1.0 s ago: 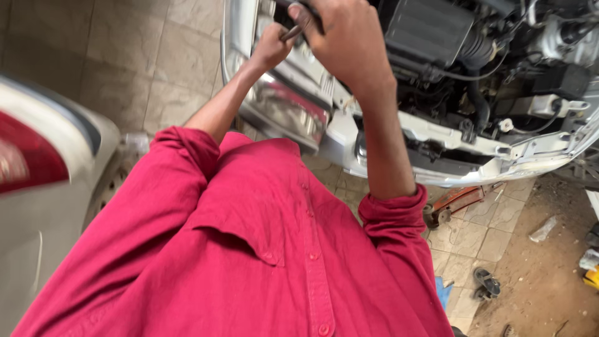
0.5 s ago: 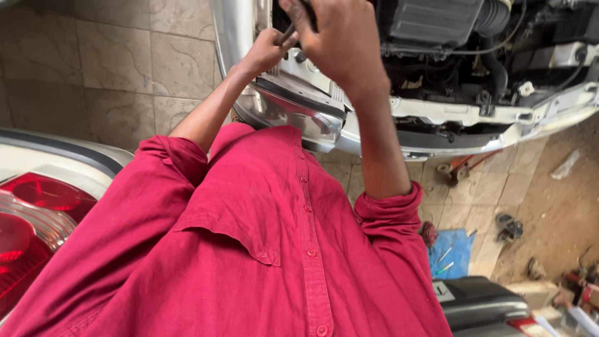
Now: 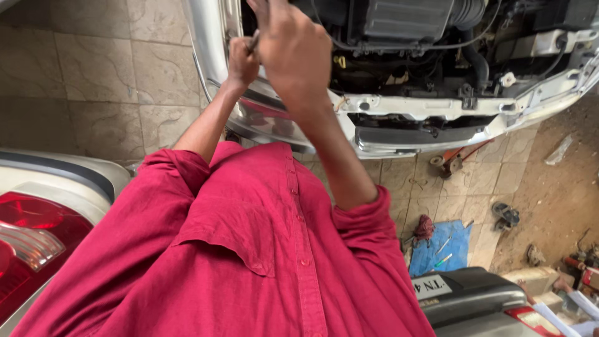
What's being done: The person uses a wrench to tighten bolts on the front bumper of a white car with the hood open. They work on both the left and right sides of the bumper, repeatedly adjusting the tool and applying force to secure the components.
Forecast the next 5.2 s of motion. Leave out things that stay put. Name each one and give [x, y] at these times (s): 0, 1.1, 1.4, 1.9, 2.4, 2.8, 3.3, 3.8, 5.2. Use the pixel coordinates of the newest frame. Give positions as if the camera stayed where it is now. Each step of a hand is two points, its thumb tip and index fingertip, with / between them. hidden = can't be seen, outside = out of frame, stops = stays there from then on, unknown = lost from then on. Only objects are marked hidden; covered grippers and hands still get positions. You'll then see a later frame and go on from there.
metal T-handle socket wrench: [253, 43] [257, 44] [257, 36] [248, 33] [264, 44] [336, 125] [353, 180] [410, 213] [549, 143]
left hand: [261, 35]/[257, 55] [266, 39]/[254, 55] [261, 41]/[253, 54] [260, 45]/[263, 30] [266, 45]/[253, 61] [317, 107]/[298, 112] [335, 165]/[329, 158] [394, 196]/[386, 190] [524, 131]/[513, 130]
right hand: [258, 4]/[272, 12] [238, 13]/outside outside [222, 2]/outside [260, 0]/outside [398, 143]/[407, 115] [376, 211]/[381, 208] [429, 243]/[427, 243] [582, 147]/[593, 132]

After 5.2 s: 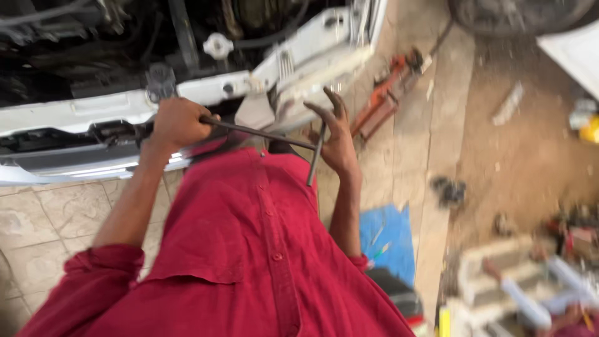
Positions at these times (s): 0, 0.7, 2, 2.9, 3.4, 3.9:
metal T-handle socket wrench: [253, 132] [254, 58] outside [281, 10] [281, 2] [281, 12]
left hand: [215, 118]/[205, 119] [268, 75]/[269, 54] outside/[250, 1] [260, 1]/[274, 1] [215, 25]/[225, 28] [202, 19]/[223, 32]
right hand: [308, 131]/[305, 105] [214, 98]/[231, 104] [195, 32]/[211, 32] [195, 12]/[211, 3] [210, 7]/[215, 4] [212, 17]/[221, 13]

